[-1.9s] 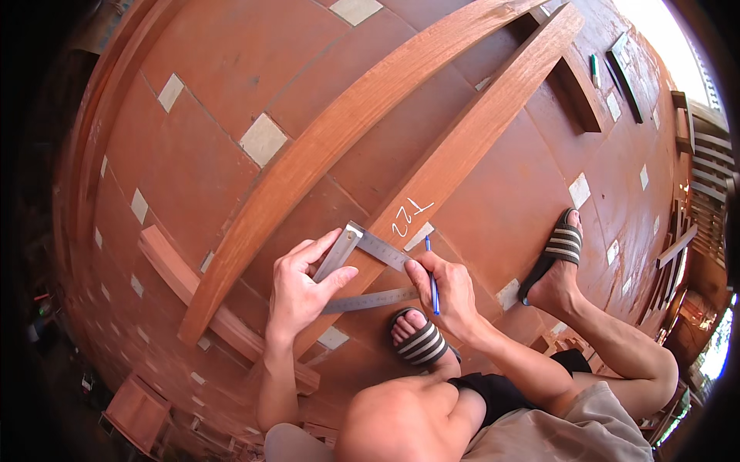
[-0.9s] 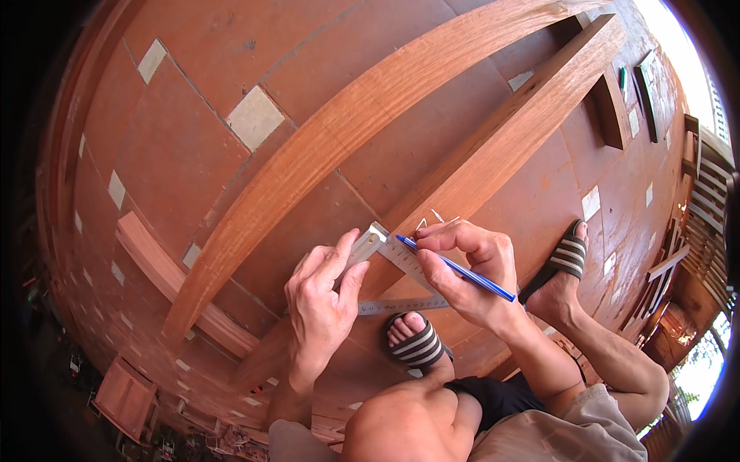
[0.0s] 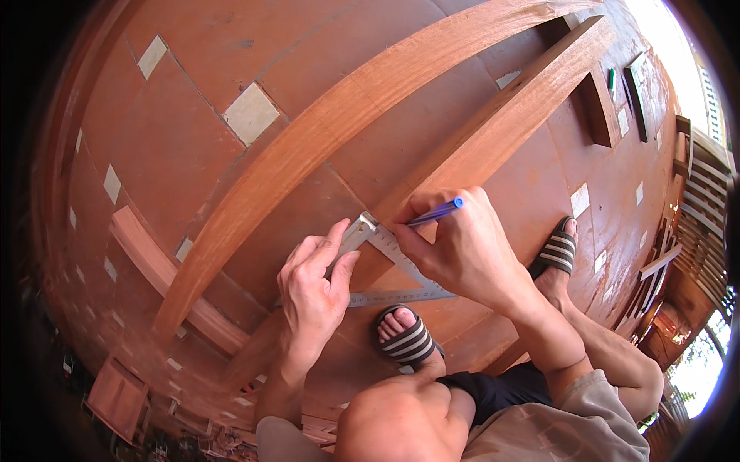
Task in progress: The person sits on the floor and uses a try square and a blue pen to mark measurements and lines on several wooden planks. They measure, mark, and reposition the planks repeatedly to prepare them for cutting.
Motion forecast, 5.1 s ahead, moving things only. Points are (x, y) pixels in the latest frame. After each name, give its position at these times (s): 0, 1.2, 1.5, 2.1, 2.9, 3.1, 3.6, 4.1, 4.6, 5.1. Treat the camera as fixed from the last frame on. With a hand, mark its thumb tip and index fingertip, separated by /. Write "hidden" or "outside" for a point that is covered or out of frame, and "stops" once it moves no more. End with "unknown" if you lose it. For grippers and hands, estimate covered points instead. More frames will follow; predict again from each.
metal triangular try square: (387, 297) (406, 274) (405, 276) (428, 301) (382, 256) (385, 251) (388, 250) (390, 252) stops
blue ballpoint pen: (435, 213) (472, 222) (483, 241) (499, 255) (410, 302) (437, 291) (469, 258) (455, 243) (454, 238) (454, 255)
left hand: (351, 255)/(345, 219) (377, 229)/(371, 193) (378, 228)/(370, 192) (388, 293)/(405, 273) (350, 231)/(342, 195) (354, 225)/(347, 190) (354, 228)/(347, 195) stops
right hand: (401, 231)/(402, 224) (439, 212)/(438, 201) (454, 230)/(456, 223) (474, 231)/(462, 220) (395, 289)/(389, 285) (421, 270)/(412, 257) (451, 238)/(448, 224) (434, 217)/(431, 207) (431, 218)/(430, 205) (429, 239)/(428, 229)

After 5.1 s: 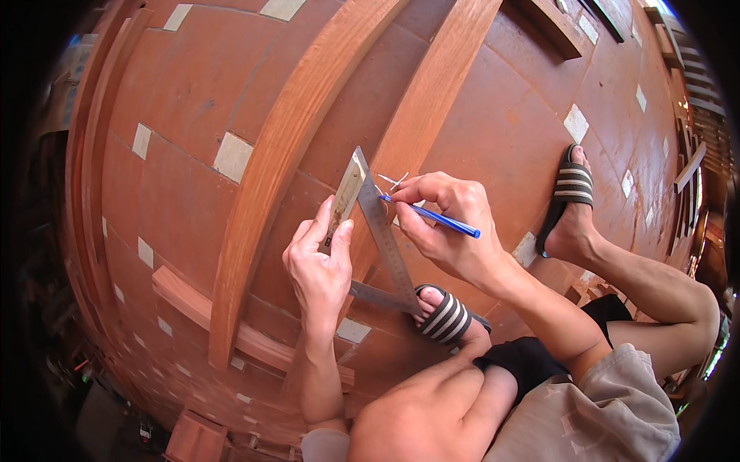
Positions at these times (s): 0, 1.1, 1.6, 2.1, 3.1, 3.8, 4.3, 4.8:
metal triangular try square: (384, 237) (319, 273) (338, 228) (341, 225) (331, 229) (336, 222) (197, 347) (157, 239)
blue ballpoint pen: (434, 216) (500, 119) (495, 118) (465, 133) (407, 175) (411, 158) (628, 8) outside
left hand: (345, 222)/(329, 196) (373, 312)/(343, 295) (400, 251)/(391, 228) (408, 253)/(397, 226) (397, 244)/(391, 227) (398, 243)/(392, 222) (250, 376)/(216, 342) (111, 344)/(114, 308)
right hand: (401, 207)/(400, 199) (460, 115)/(448, 111) (454, 116)/(446, 111) (420, 141)/(421, 142) (373, 201)/(379, 189) (386, 186)/(391, 177) outside outside

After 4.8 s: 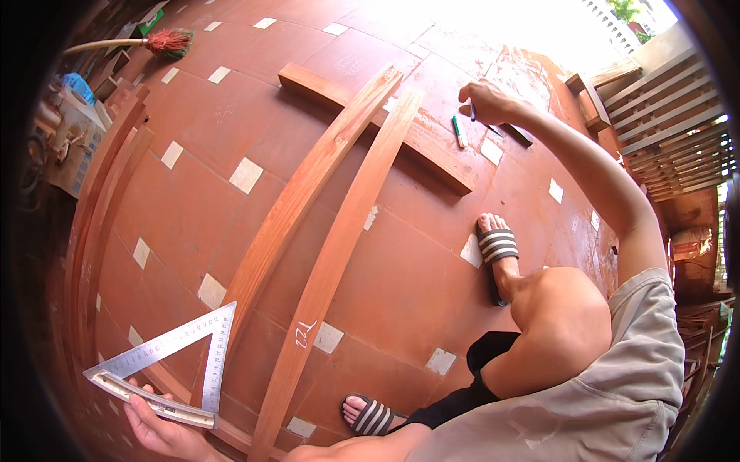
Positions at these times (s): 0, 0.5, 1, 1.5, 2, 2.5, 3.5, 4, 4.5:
metal triangular try square: (162, 344) (192, 178) (340, 159) (422, 202) (413, 200) (414, 193) stops
blue ballpoint pen: (473, 111) (411, 102) (467, 143) (489, 154) (493, 142) (486, 138) (490, 161) (488, 160) (497, 168)
curved wooden plank marked T22: (326, 275) (326, 250) (377, 273) (381, 294) (385, 289) stops
left hand: (127, 394)/(126, 375) (146, 259)/(157, 243) (369, 219)/(363, 208) (453, 242)/(445, 231) (488, 230)/(478, 227) (462, 222)/(452, 200) (463, 221)/(459, 196) stops
right hand: (460, 110)/(463, 103) (391, 100)/(393, 107) (447, 138)/(446, 138) (469, 140)/(459, 150) (473, 147)/(471, 150) (464, 147)/(471, 155) (470, 164)/(466, 160) (469, 164)/(465, 159) (479, 171)/(474, 167)

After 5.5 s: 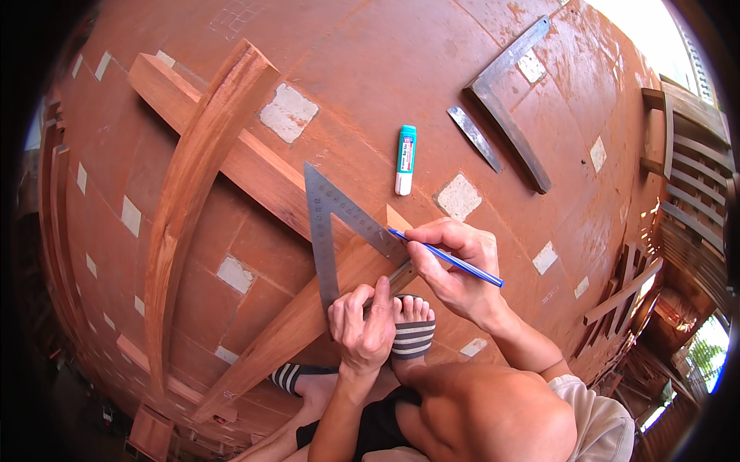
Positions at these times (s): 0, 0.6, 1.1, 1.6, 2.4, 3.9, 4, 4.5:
metal triangular try square: (323, 248) (322, 249) (273, 298) (341, 324) (351, 323) (415, 294) (418, 291) (393, 322)
blue ballpoint pen: (449, 258) (463, 276) (428, 221) (450, 224) (416, 289) (498, 272) (499, 265) (454, 252)
curved wooden plank marked T22: (272, 345) (272, 345) (268, 348) (246, 358) stops
left hand: (389, 297)/(385, 279) (385, 295)/(384, 274) (182, 348)/(176, 310) (304, 283)/(304, 259) (324, 287)/(319, 257) (351, 294)/(316, 258) (330, 289)/(290, 269) (331, 326)/(330, 321)
right hand: (413, 248)/(409, 234) (435, 269)/(433, 257) (408, 264)/(399, 215) (409, 227)/(414, 202) (384, 279)/(386, 273) (458, 247)/(468, 263) (458, 242)/(470, 258) (394, 253)/(425, 242)

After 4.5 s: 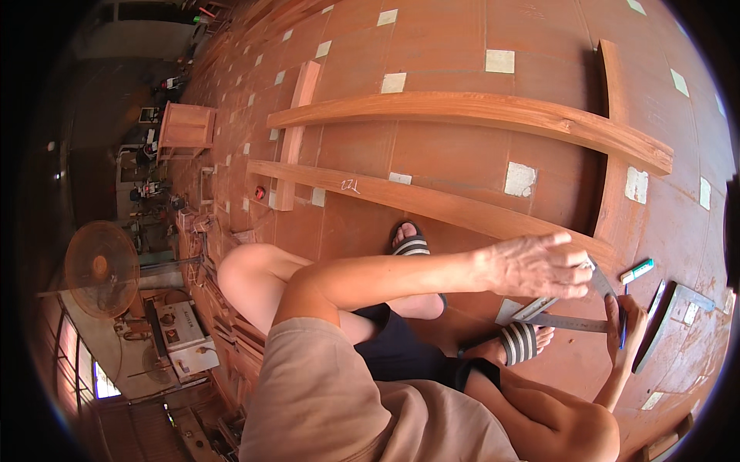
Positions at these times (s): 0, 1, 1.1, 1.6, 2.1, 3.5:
metal triangular try square: (567, 322) (564, 226) (564, 226) (566, 230) (566, 228) (606, 258)
blue ballpoint pen: (623, 329) (650, 309) (651, 308) (650, 302) (619, 278) (641, 325)
left hand: (549, 279)/(577, 276) (547, 277)/(568, 261) (547, 279)/(570, 264) (552, 283)/(574, 269) (556, 281)/(575, 270) (582, 331)/(590, 324)
right hand: (610, 295)/(615, 311) (645, 282)/(649, 274) (644, 281)/(648, 274) (649, 277)/(647, 268) (607, 261)/(607, 261) (644, 298)/(661, 281)

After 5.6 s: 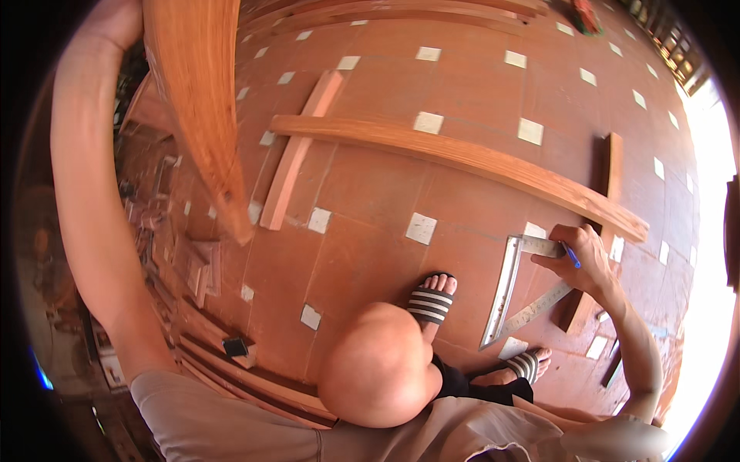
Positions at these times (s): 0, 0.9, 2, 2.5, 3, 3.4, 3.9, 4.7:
metal triangular try square: (532, 310) (537, 342) (572, 280) (579, 283) (572, 283) (573, 285) (571, 283) (584, 286)
blue ballpoint pen: (571, 254) (571, 348) (582, 323) (585, 329) (596, 332) (623, 286) (612, 291) (615, 327)
curved wooden plank marked T22: (194, 75) (492, 226) (555, 256) stops
right hand: (539, 260)/(554, 250) (562, 338)/(571, 341) (587, 306)/(585, 303) (592, 313)/(588, 310) (607, 313)/(604, 307) (622, 278)/(618, 274) (611, 287)/(609, 283) (615, 319)/(610, 317)

